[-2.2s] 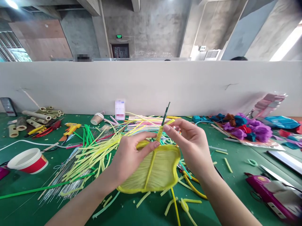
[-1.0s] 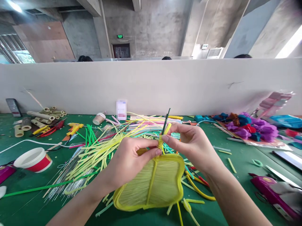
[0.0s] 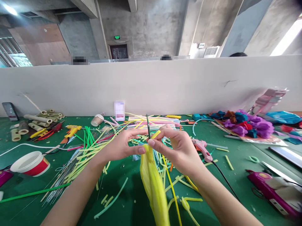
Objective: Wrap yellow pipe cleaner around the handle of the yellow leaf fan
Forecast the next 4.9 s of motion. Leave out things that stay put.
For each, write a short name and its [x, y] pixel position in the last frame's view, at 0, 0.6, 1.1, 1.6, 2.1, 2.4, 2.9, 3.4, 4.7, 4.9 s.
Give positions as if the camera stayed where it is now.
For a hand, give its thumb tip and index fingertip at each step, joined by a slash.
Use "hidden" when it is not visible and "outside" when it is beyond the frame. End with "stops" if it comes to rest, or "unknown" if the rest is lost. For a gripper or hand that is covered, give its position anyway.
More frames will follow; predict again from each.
yellow pipe cleaner leaf fan: [153, 181] [149, 159] [156, 162] [150, 160] [151, 160] [151, 159] [153, 160] [153, 162] [151, 161] [152, 160]
left hand: [148, 153]/[153, 133] [147, 150]/[151, 146] [153, 142]/[151, 140] [150, 134]/[150, 131] [151, 137]/[150, 134] [152, 137]/[151, 134] [154, 140]/[154, 139] [156, 142]/[156, 140] [151, 135]/[150, 135] [152, 135]/[152, 134]
right hand: [148, 140]/[155, 147] [154, 136]/[158, 143] [158, 133]/[160, 135] [149, 134]/[150, 136] [150, 135]/[154, 138] [152, 136]/[155, 137] [153, 135]/[156, 135] [155, 137]/[156, 138] [147, 144]/[147, 145] [151, 140]/[147, 137]

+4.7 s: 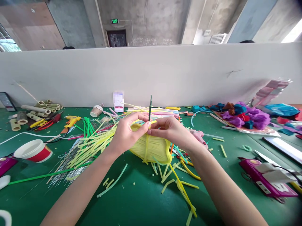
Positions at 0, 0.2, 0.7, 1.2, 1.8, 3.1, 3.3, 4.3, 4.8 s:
yellow pipe cleaner leaf fan: [150, 147] [150, 146] [154, 145] [160, 146] [162, 142] [150, 161] [151, 153] [162, 153] [155, 161]
left hand: [150, 123]/[149, 123] [151, 123]/[151, 122] [148, 123]/[147, 120] [160, 143]/[159, 119] [179, 155]/[162, 117] [153, 125]/[153, 126] [156, 155]/[154, 124] [176, 159]/[156, 120] [141, 144]/[164, 142]
right hand: [146, 131]/[146, 133] [149, 127]/[146, 124] [151, 121]/[152, 123] [155, 118]/[154, 119] [160, 111]/[160, 113] [154, 121]/[157, 124] [155, 121]/[156, 124] [156, 121]/[156, 125] [154, 123]/[156, 129]

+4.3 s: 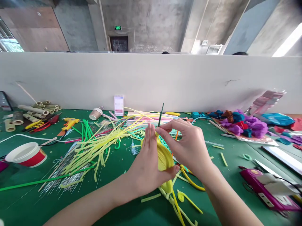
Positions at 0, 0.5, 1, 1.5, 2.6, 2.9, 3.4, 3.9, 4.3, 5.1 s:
yellow pipe cleaner leaf fan: [164, 162] [157, 172] [156, 178] [150, 169] [124, 104] [119, 100] [129, 109] [131, 111] [132, 110] [122, 107]
left hand: [178, 169]/[158, 127] [143, 152]/[166, 151] [139, 155]/[165, 151] [144, 151]/[158, 139] [110, 105]/[108, 100] [105, 103]/[104, 95] [115, 107]/[114, 102] [119, 110]/[117, 104] [126, 114]/[126, 108] [118, 111]/[117, 104]
right hand: [159, 128]/[158, 133] [157, 131]/[159, 138] [154, 132]/[154, 137] [154, 131]/[150, 134] [153, 129]/[150, 114] [141, 140]/[144, 142] [139, 142]/[143, 149] [140, 145]/[144, 152] [135, 142]/[139, 150] [130, 152]/[129, 151]

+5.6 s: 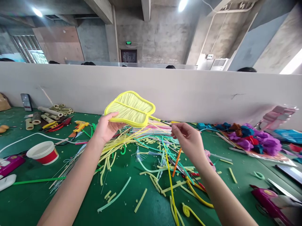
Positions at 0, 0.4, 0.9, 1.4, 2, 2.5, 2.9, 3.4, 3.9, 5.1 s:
yellow pipe cleaner leaf fan: [131, 110] [156, 134] [172, 164] [163, 168] [163, 168] [162, 168] [162, 168] [162, 169] [161, 165] [160, 171]
left hand: [118, 113]/[120, 110] [132, 129]/[129, 142] unknown
right hand: [172, 125]/[171, 127] [209, 114]/[207, 120] [194, 120]/[192, 125] [175, 132]/[173, 136] [170, 135]/[168, 136] [169, 137]/[167, 138] [169, 137]/[167, 139] [169, 138]/[167, 139] [184, 131]/[175, 131] [166, 140]/[159, 145]

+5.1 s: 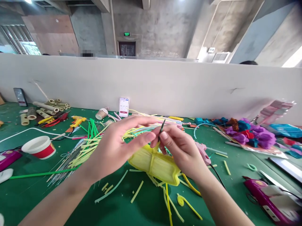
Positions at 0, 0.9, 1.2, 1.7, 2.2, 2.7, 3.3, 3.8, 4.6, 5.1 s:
yellow pipe cleaner leaf fan: [154, 163] [152, 162] [153, 160] [151, 153] [150, 154] [150, 152] [147, 153] stops
thin wooden stick: hidden hidden hidden hidden hidden hidden hidden [202, 119] [154, 76] [152, 82]
left hand: [152, 133]/[157, 124] [162, 117]/[163, 120] [157, 120]/[156, 104] [149, 116]/[150, 118] [152, 118]/[152, 118] [152, 118]/[154, 120] [151, 116]/[153, 119] [151, 114]/[152, 110] [154, 115]/[156, 112] [155, 114]/[157, 111]
right hand: [161, 133]/[153, 138] [150, 139]/[144, 149] [150, 134]/[146, 134] unknown

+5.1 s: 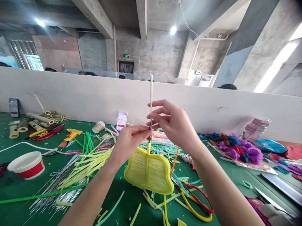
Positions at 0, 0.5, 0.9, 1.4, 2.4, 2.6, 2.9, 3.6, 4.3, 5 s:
yellow pipe cleaner leaf fan: [148, 171] [148, 171] [148, 168] [146, 164] [137, 164] [142, 173] [144, 176] [143, 175] [144, 175] [127, 125]
thin wooden stick: [151, 105] [156, 107] [155, 120] [147, 118] [150, 112] [155, 115] [157, 119] [152, 121] [158, 126] [159, 181]
left hand: [153, 132]/[155, 129] [154, 131]/[155, 129] [151, 129]/[156, 129] [151, 138]/[152, 137] [148, 140]/[147, 144] [153, 145]/[153, 149] [155, 148]/[156, 150] [153, 145]/[153, 148] [146, 158]/[148, 150] [130, 149]/[142, 148]
right hand: [151, 114]/[148, 107] [154, 114]/[154, 108] [153, 124]/[154, 120] [148, 123]/[146, 118] [147, 132]/[146, 128] [150, 136]/[151, 135] [150, 142]/[147, 133] [147, 139]/[146, 134] [150, 137]/[152, 134] [154, 157]/[147, 150]

